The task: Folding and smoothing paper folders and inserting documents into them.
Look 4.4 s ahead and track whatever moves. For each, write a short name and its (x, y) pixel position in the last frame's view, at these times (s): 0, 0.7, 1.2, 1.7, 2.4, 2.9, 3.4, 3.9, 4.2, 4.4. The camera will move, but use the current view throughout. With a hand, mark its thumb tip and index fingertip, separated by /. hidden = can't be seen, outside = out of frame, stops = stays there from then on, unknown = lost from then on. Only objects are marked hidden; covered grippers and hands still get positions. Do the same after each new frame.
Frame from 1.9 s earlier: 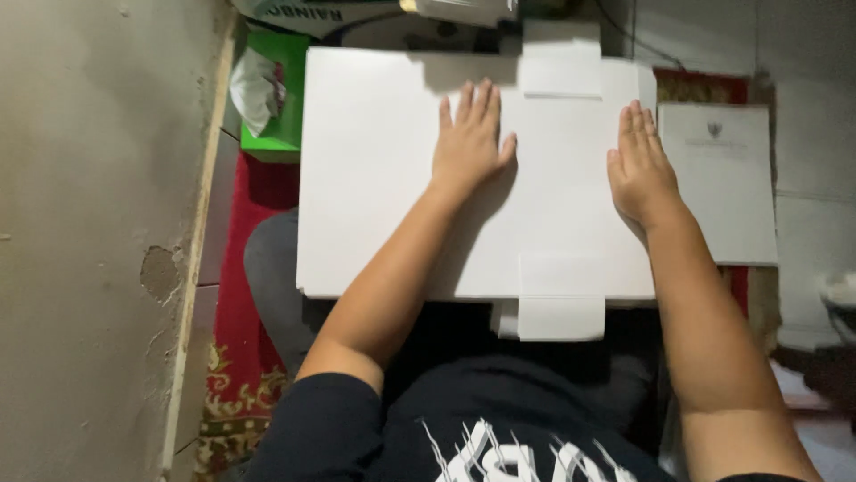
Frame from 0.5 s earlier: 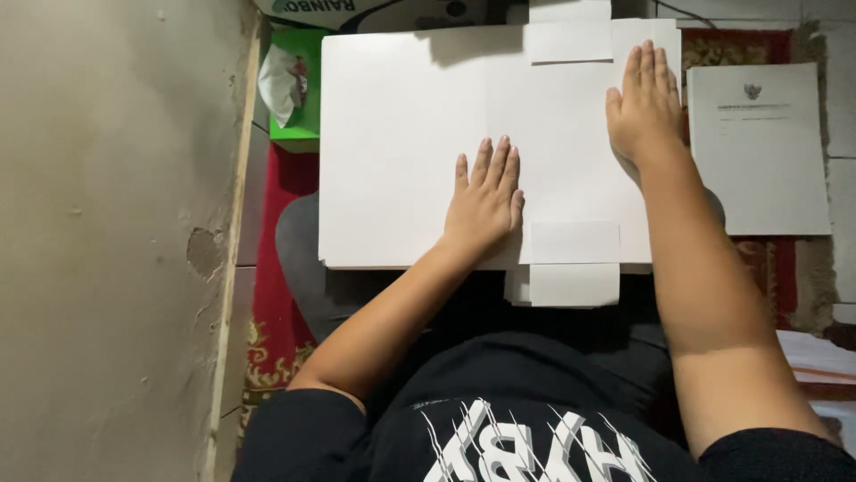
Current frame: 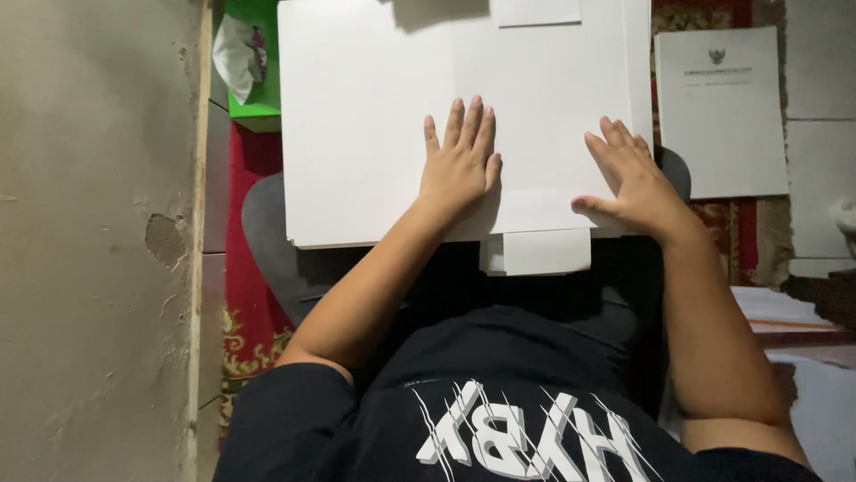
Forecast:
left hand: (498, 158)/(491, 114) (545, 255)/(542, 243) (466, 123)/(460, 87) (477, 123)/(468, 75) (476, 119)/(467, 72) (474, 119)/(464, 71) stops
right hand: (575, 206)/(587, 137) (559, 214)/(577, 142) (532, 259)/(505, 177) (482, 257)/(474, 178) (521, 262)/(513, 171) (490, 255)/(487, 170) (514, 75)/(547, 32) (514, 61)/(553, 9) (522, 13)/outside (516, 1)/outside

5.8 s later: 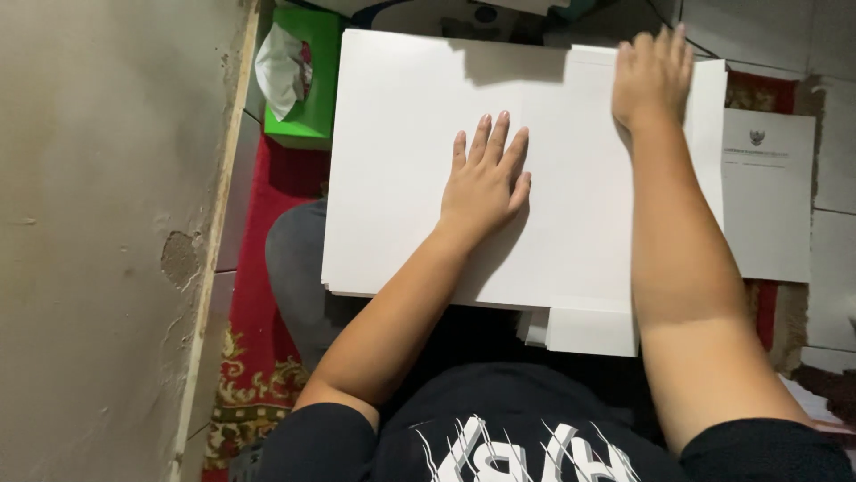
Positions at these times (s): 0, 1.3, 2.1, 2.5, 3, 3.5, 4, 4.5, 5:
left hand: (526, 176)/(523, 130) (534, 153)/(532, 111) (522, 144)/(508, 99) (521, 157)/(517, 111) (522, 156)/(517, 108) (454, 147)/(441, 112) (355, 157)/(362, 160) (365, 169)/(351, 160) (535, 204)/(525, 160)
right hand: (626, 43)/(635, 46) (649, 171)/(686, 137) (647, 181)/(689, 148) (641, 279)/(688, 246) (670, 76)/(716, 61) (693, 172)/(728, 138) (749, 218)/(689, 202) (706, 223)/(718, 204) (693, 212)/(696, 195)

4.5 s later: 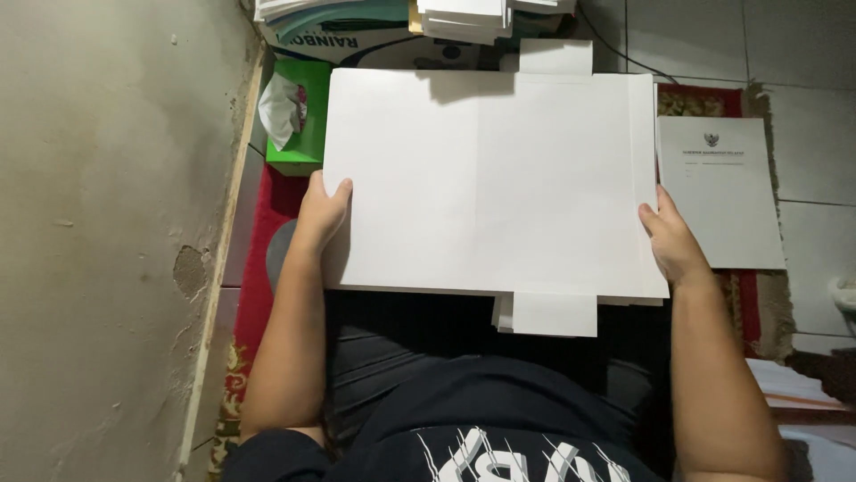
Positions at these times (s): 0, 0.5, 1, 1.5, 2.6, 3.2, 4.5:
printed letterhead sheet: (718, 191) (718, 191) (718, 191) (718, 191) (718, 191) (713, 185) (805, 129)
left hand: (347, 182)/(336, 177) (496, 201)/(484, 164) (519, 109)/(487, 94) (549, 194)/(528, 148) (623, 207)/(633, 165) (624, 199)/(634, 157) (637, 228)/(667, 179)
right hand: (645, 204)/(658, 189) (641, 200)/(646, 188) (638, 204)/(646, 191) (635, 202)/(647, 189) (687, 210)/(684, 204) (659, 214)/(680, 206) (809, 242)/(826, 230)

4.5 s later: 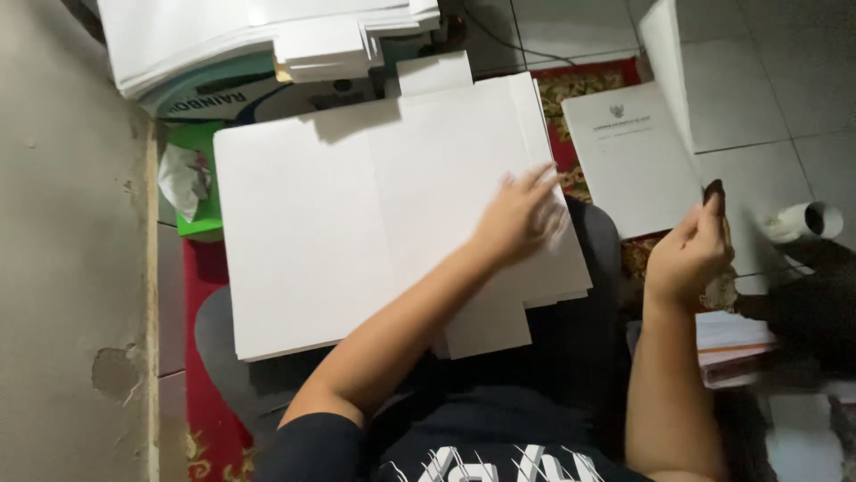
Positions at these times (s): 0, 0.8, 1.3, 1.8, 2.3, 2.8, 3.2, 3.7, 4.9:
printed letterhead sheet: (675, 100) (491, 173) (472, 194) (461, 201) (467, 202) (459, 204) (456, 205) (463, 186) hidden
left hand: (553, 226)/(565, 174) (427, 215)/(446, 198) (382, 218)/(381, 192) (394, 243)/(379, 190) (396, 243)/(385, 191) (398, 243)/(385, 191) (398, 242)/(386, 193) (391, 237)/(387, 192) (398, 177)/(390, 150)
right hand: (705, 207)/(717, 193) (583, 230)/(598, 188) (549, 223)/(559, 183) (536, 230)/(546, 190) (544, 230)/(548, 189) (524, 238)/(544, 192) (523, 229)/(531, 189) (496, 187)/(454, 176) (393, 272)/(391, 246)

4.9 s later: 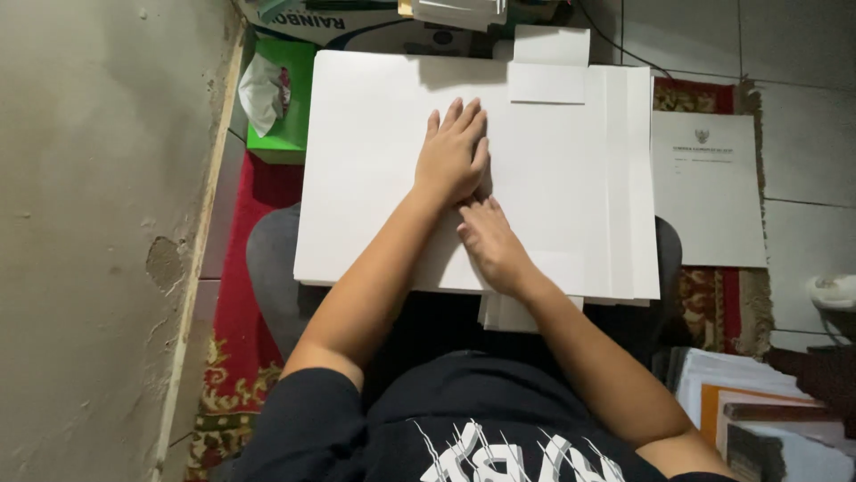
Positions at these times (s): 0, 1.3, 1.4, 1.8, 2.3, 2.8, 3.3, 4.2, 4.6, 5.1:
right hand: (463, 232)/(460, 208) (652, 239)/(628, 215) (641, 225)/(632, 200) (601, 174)/(637, 152) (593, 232)/(620, 194) (591, 84)/(606, 53) (593, 196)/(608, 160) (594, 108)/(608, 73) (575, 234)/(580, 188) (582, 276)/(582, 235)

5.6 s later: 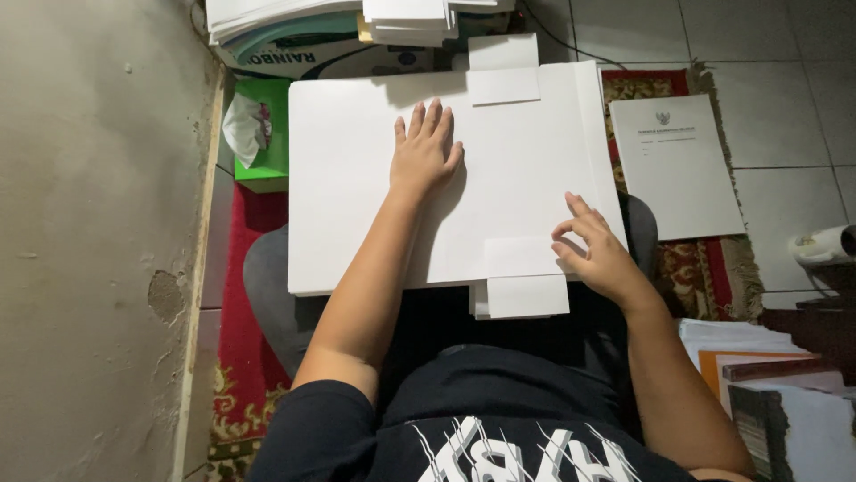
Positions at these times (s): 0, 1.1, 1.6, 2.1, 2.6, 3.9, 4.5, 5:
right hand: (552, 248)/(555, 239) (522, 296)/(501, 228) (493, 298)/(474, 224) (519, 299)/(489, 223) (526, 305)/(518, 218) (487, 144)/(504, 105) (491, 118)/(501, 120) (497, 120)/(504, 78)

